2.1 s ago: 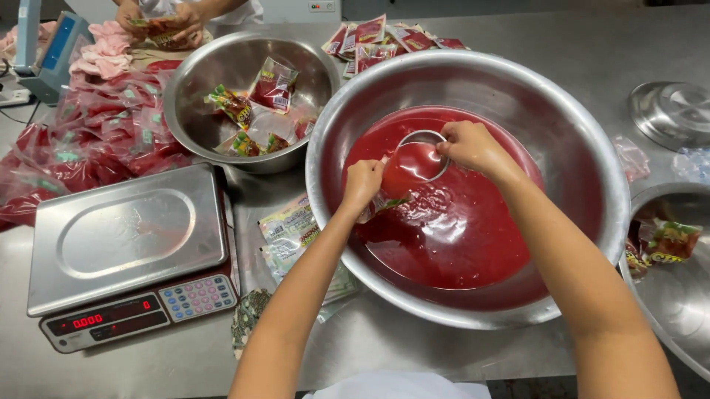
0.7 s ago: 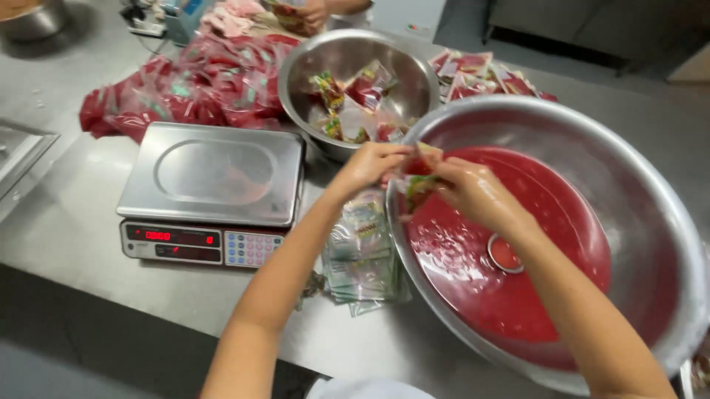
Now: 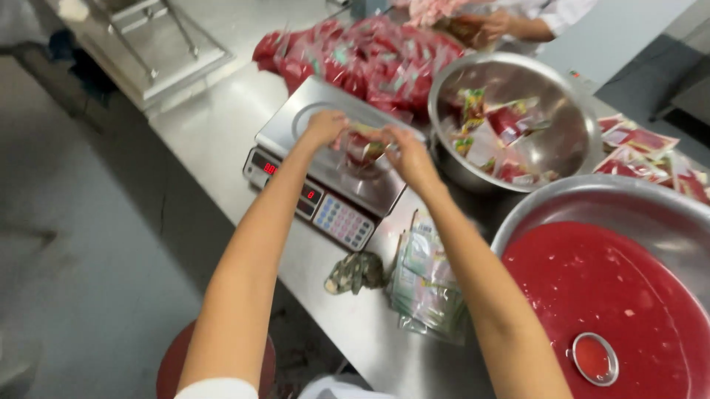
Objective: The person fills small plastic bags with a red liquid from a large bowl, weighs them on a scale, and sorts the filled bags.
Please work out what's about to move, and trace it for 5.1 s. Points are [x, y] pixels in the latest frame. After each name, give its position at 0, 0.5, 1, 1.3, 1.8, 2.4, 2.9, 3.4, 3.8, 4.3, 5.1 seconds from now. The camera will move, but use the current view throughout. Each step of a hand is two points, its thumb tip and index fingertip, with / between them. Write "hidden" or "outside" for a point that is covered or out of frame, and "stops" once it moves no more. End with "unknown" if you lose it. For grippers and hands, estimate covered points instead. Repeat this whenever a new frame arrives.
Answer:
printed plastic pouch: [364, 150] [371, 152] [372, 152] [372, 151] [390, 137] [548, 131] [550, 152] stops
printed plastic pouch: [430, 255] [430, 255] [430, 255] [430, 255] [430, 255] [430, 255] [430, 255] [430, 255] [445, 243] [431, 218] [467, 254]
left hand: [347, 125]/[346, 122] [352, 129]/[346, 126] [353, 130]/[345, 125] [355, 127]/[350, 122] [325, 162]/[324, 148] [279, 228]/[283, 220] [365, 220]/[370, 212] [438, 281]/[456, 262] [442, 273]/[443, 274] [456, 242]/[453, 239] [479, 258]/[479, 253]
right hand: [389, 155]/[386, 138] [392, 170]/[407, 134] [378, 173]/[399, 129] [383, 170]/[397, 129] [409, 124]/[411, 129] [562, 122]/[557, 130] [676, 172]/[655, 133] outside/[645, 368] outside/[620, 388] [621, 392]/[614, 374] [496, 269]/[499, 269]

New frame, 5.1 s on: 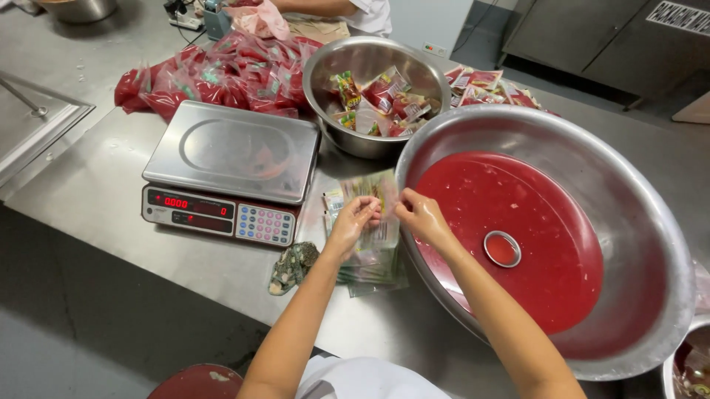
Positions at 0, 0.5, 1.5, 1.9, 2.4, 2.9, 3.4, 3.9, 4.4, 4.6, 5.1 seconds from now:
small metal scoop cup: [501, 249] [501, 249] [501, 249] [501, 249] [577, 243] [612, 194] stops
printed plastic pouch: [371, 207] [378, 196] [440, 174] [461, 189] [458, 191] [454, 193] stops
left hand: [377, 203]/[379, 201] [390, 205]/[385, 202] [455, 171]/[461, 165] [463, 179]/[473, 168] [460, 179]/[467, 169] [459, 182]/[466, 172] [456, 175]/[459, 167] [449, 180]/[453, 172] [449, 181]/[454, 171] [453, 179]/[455, 171] [455, 178]/[454, 171]
right hand: [395, 208]/[398, 208] [382, 209]/[382, 214] [451, 196]/[449, 190] [507, 204]/[497, 193] [575, 248]/[578, 244] [496, 212]/[497, 206] [484, 247]/[475, 236] [493, 243]/[486, 226] [471, 254]/[461, 243] [492, 235]/[483, 228] [512, 207]/[507, 201]

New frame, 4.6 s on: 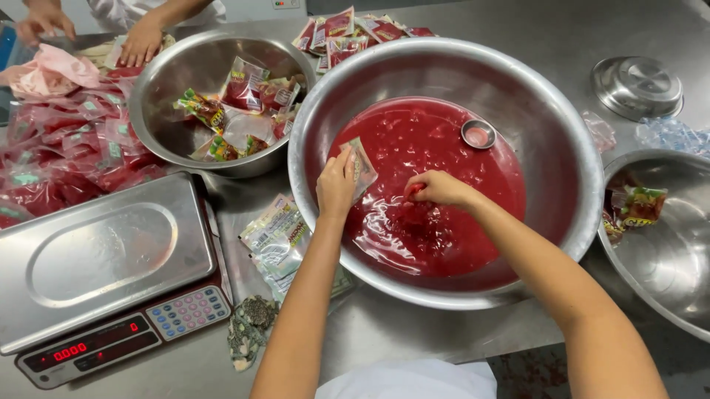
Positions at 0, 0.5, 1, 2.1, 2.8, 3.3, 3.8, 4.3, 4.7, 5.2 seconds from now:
printed plastic pouch: [358, 168] [357, 168] [357, 170] [346, 171] [355, 168] [349, 176] [347, 182] [298, 158] [87, 247] [76, 271]
left hand: [351, 159]/[349, 149] [352, 158]/[349, 149] [352, 158]/[350, 150] [339, 151]/[341, 154] [342, 150]/[346, 145] [340, 158]/[343, 154] [335, 153]/[339, 147] [268, 131]/[281, 138] [133, 238]/[134, 230] [136, 231]/[87, 225]
right hand: [414, 196]/[403, 193] [416, 167]/[409, 162] [407, 143]/[399, 136] [356, 164]/[364, 149] [392, 157]/[380, 145] [361, 155]/[344, 147] [364, 166]/[354, 167] [400, 201]/[394, 199] [398, 183]/[385, 171] [390, 182]/[383, 178]

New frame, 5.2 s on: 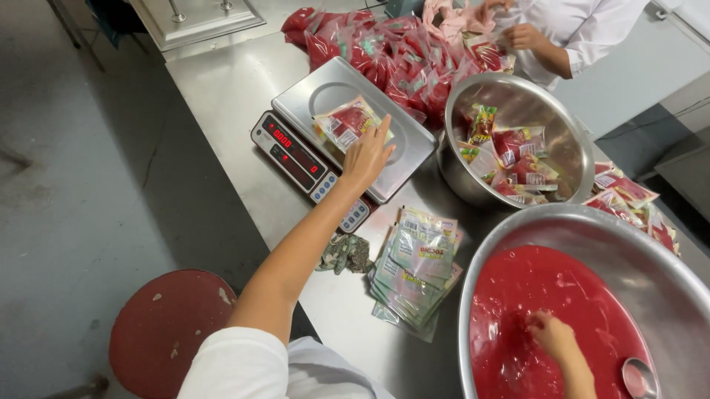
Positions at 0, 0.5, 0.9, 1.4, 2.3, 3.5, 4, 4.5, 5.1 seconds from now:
small metal scoop cup: [639, 379] [639, 379] [639, 379] [639, 379] [639, 379] [639, 379] [621, 358] [606, 340] [593, 334]
printed plastic pouch: [349, 125] [347, 126] [343, 129] [425, 142] [530, 308] [366, 132] [363, 133] [364, 130] [412, 125]
left hand: [393, 146]/[387, 115] [373, 139]/[379, 128] [373, 129]/[366, 123] [435, 109]/[438, 105] [560, 295]/[556, 292] [395, 140]/[402, 126] [398, 151]/[404, 124] [393, 131]/[394, 128] [421, 97]/[430, 93]
right hand: [531, 330]/[528, 320] [514, 325]/[505, 320] [556, 320]/[547, 314] [528, 313]/[529, 304] [598, 342]/[601, 323] unknown

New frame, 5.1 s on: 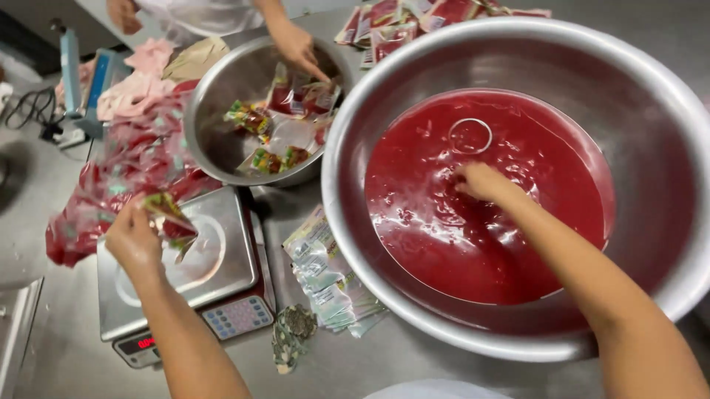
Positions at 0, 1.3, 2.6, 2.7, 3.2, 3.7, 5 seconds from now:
small metal scoop cup: [470, 136] hidden hidden hidden hidden [448, 147] [434, 172]
printed plastic pouch: [170, 223] [421, 212] [157, 274] [155, 276] [152, 280] [184, 250] [386, 192]
left hand: [135, 208]/[140, 194] [426, 174]/[430, 169] [170, 241]/[170, 236] [195, 245]/[164, 229] [179, 258]/[158, 238] [168, 230]/[171, 225] [383, 158]/[388, 158]
right hand: [456, 188]/[452, 172] [477, 193]/[454, 171] [451, 169]/[454, 157] [452, 157]/[459, 147] [448, 174]/[445, 172] [462, 143]/[464, 132] [455, 168]/[458, 164]

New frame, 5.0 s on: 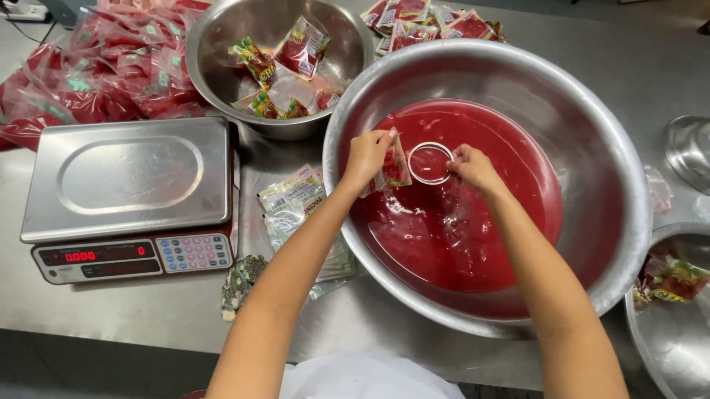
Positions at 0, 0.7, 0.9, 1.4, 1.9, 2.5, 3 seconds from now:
small metal scoop cup: [430, 163] [403, 148] [423, 144] [490, 248] [500, 253] stops
printed plastic pouch: [388, 166] [389, 180] [390, 175] [210, 134] [133, 158] stops
left hand: [393, 134]/[396, 136] [385, 146]/[391, 154] [386, 140]/[390, 149] [190, 86]/[196, 114] [90, 136]/[97, 139] [89, 140]/[84, 143] [90, 140]/[82, 141]
right hand: [449, 165]/[451, 162] [431, 151]/[429, 140] [449, 157]/[450, 140] [501, 241]/[504, 236] [503, 255]/[506, 253] stops

